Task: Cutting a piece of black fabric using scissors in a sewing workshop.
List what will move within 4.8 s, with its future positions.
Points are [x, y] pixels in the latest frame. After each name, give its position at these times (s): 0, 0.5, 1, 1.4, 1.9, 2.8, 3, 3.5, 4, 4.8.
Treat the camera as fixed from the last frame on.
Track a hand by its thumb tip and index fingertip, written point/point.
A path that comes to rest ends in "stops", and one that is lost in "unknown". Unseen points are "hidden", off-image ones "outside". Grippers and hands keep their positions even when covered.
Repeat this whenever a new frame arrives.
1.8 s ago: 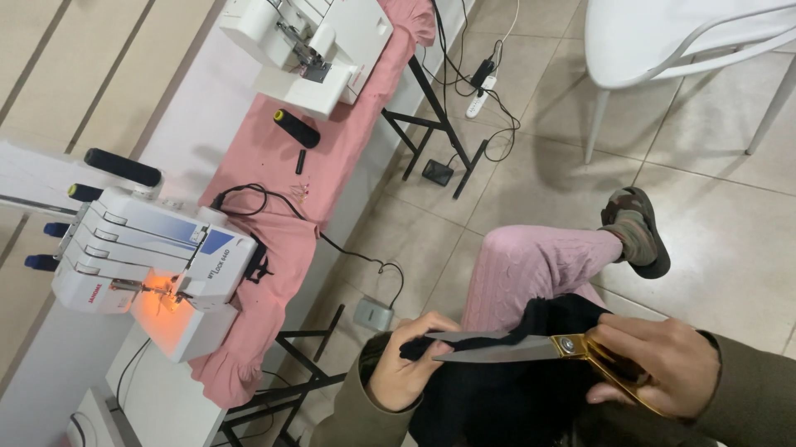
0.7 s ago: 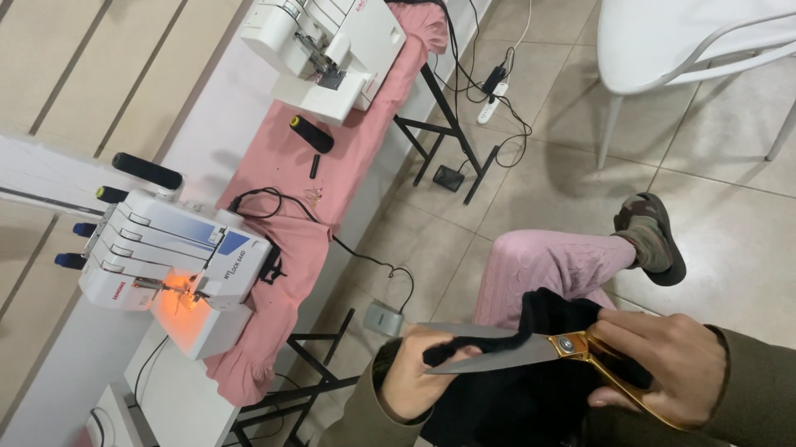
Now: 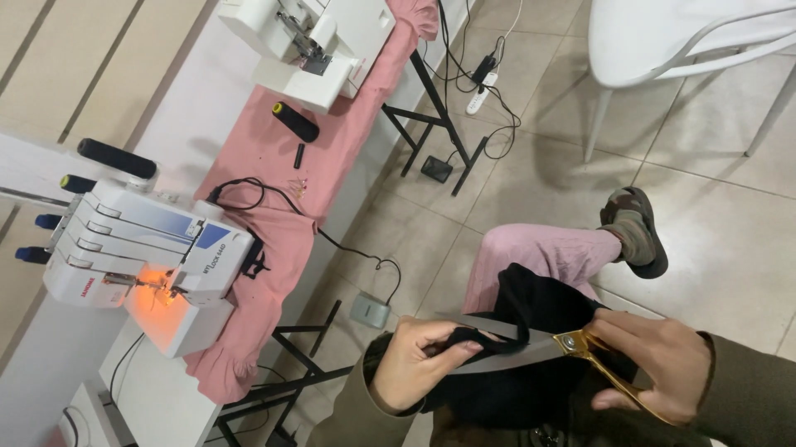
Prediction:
gold-handled scissors: [570, 343] [572, 339] [571, 339] [567, 343] [561, 348] [550, 348] stops
black fabric piece: [516, 354] [521, 339] [518, 334] [520, 333] [528, 336] [534, 319] [537, 319] [541, 320] stops
left hand: [476, 347]/[484, 340] [484, 340]/[456, 354] [478, 340]/[471, 342] [481, 348]/[466, 350] [491, 356]/[482, 346] [504, 336]/[506, 333] [503, 336]/[508, 333] [504, 346]/[508, 339] [501, 350]/[506, 343] [510, 352]/[512, 346]
right hand: [602, 405]/[595, 338] [607, 399]/[599, 331] [601, 396]/[591, 326] [595, 399]/[588, 340] [585, 404]/[581, 342] [569, 395]/[560, 343] [575, 400]/[553, 361] [569, 406]/[567, 346] [565, 397]/[569, 346] [565, 394]/[567, 344]

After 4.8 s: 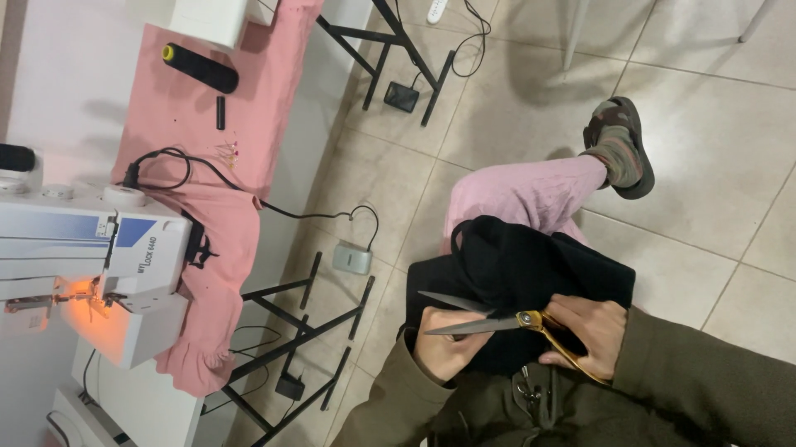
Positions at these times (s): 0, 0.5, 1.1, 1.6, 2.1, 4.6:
gold-handled scissors: [526, 319] [526, 320] [600, 307] [681, 303] [713, 295] [533, 157]
black fabric piece: [522, 288] [521, 288] [511, 310] [511, 310] [511, 310] hidden
small black fabric scrap: hidden hidden hidden [338, 234] [250, 179] [262, 174]
left hand: [491, 327]/[493, 322] [495, 331]/[497, 325] [500, 312]/[506, 272] [316, 222]/[330, 229] [232, 175]/[237, 171] unknown
right hand: [545, 363]/[546, 313] [544, 362]/[544, 308] [604, 365]/[597, 309] [633, 288]/[631, 287] [672, 278]/[664, 268] [532, 171]/[541, 148]

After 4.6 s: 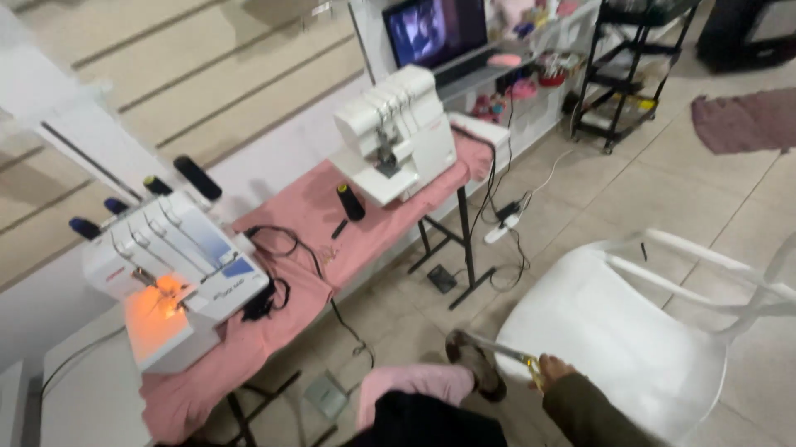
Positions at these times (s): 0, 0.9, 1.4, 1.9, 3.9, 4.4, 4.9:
gold-handled scissors: [531, 363] [525, 378] [619, 209] hidden hidden hidden hidden
right hand: [528, 376]/[540, 357] [497, 411]/[504, 381] [596, 266]/[611, 261] unknown

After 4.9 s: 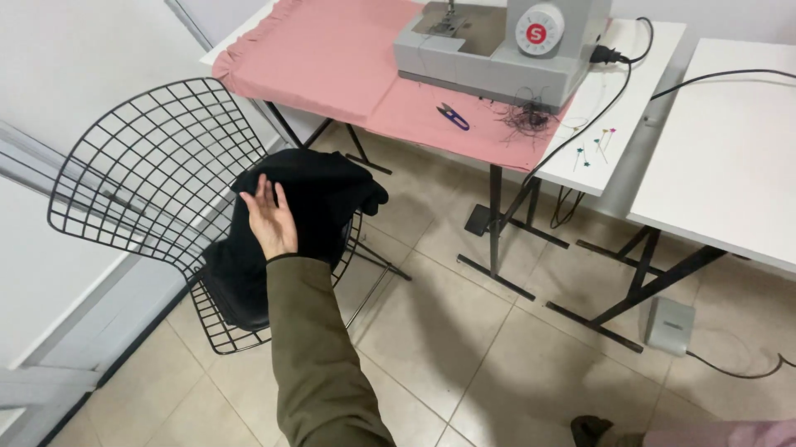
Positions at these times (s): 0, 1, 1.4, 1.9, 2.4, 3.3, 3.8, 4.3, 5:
black fabric piece: [311, 199] outside outside outside outside outside outside outside outside
left hand: [243, 200]/[257, 183] outside [782, 442]/outside [780, 400]/outside [626, 418]/[639, 432] outside outside outside outside
right hand: [764, 313]/[739, 311] outside outside outside outside outside outside outside outside

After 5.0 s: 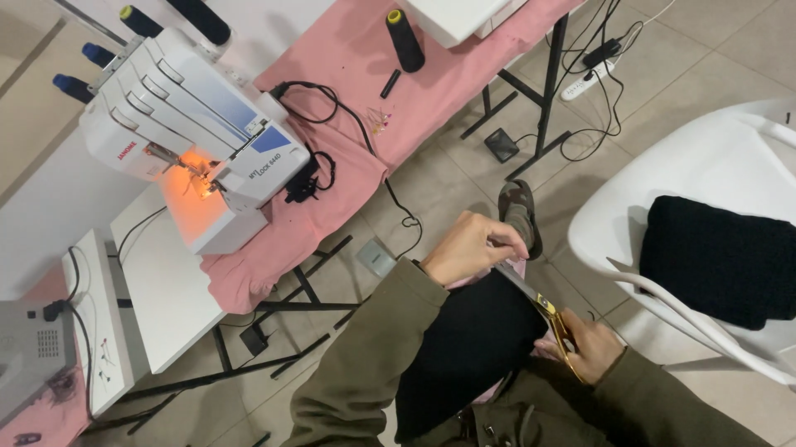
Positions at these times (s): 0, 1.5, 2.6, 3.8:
gold-handled scissors: [545, 305] [561, 262] [551, 256] [551, 266]
black fabric piece: [466, 345] [460, 314] stops
left hand: [513, 252]/[521, 252] [502, 297]/[499, 285] [503, 310]/[495, 289] [514, 317]/[509, 290]
right hand: [542, 346]/[559, 330] [527, 300]/[548, 290] [532, 301]/[550, 293] [529, 313]/[535, 294]

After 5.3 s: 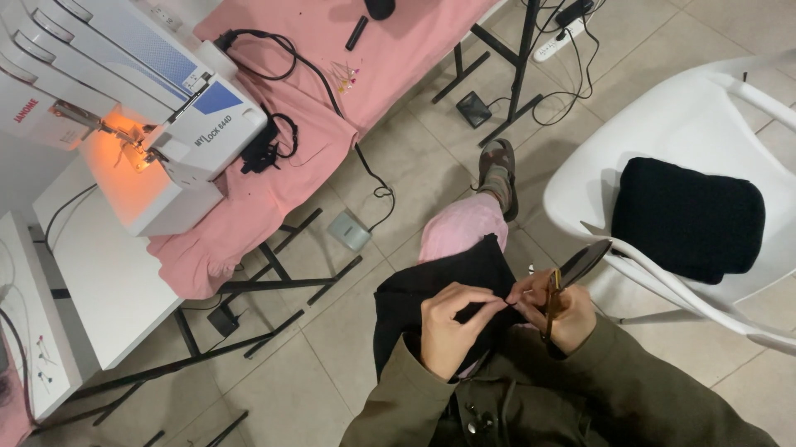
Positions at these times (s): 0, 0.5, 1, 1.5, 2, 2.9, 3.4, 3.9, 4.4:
gold-handled scissors: [556, 281] [574, 258] [576, 329] [577, 329] [562, 329] [549, 331] [546, 315] [507, 270] [554, 224]
black fabric piece: [448, 298] [451, 301] [456, 292] [453, 290] [450, 291] [441, 293] [437, 291] [435, 287] [473, 315]
left hand: [502, 307]/[494, 296] [491, 310]/[486, 298] [499, 350]/[502, 329] [498, 340]/[497, 324] [503, 344]/[499, 339] [498, 349]/[493, 342] [495, 341]/[488, 333] [493, 329]/[478, 303] [441, 329]/[425, 309]
right hand: [521, 307]/[541, 300] [568, 321]/[573, 290] [613, 386]/[602, 324] [621, 385]/[606, 329] [607, 386]/[606, 338] [586, 382]/[590, 341] [579, 352]/[580, 322] [510, 330]/[506, 306] [531, 261]/[548, 252]

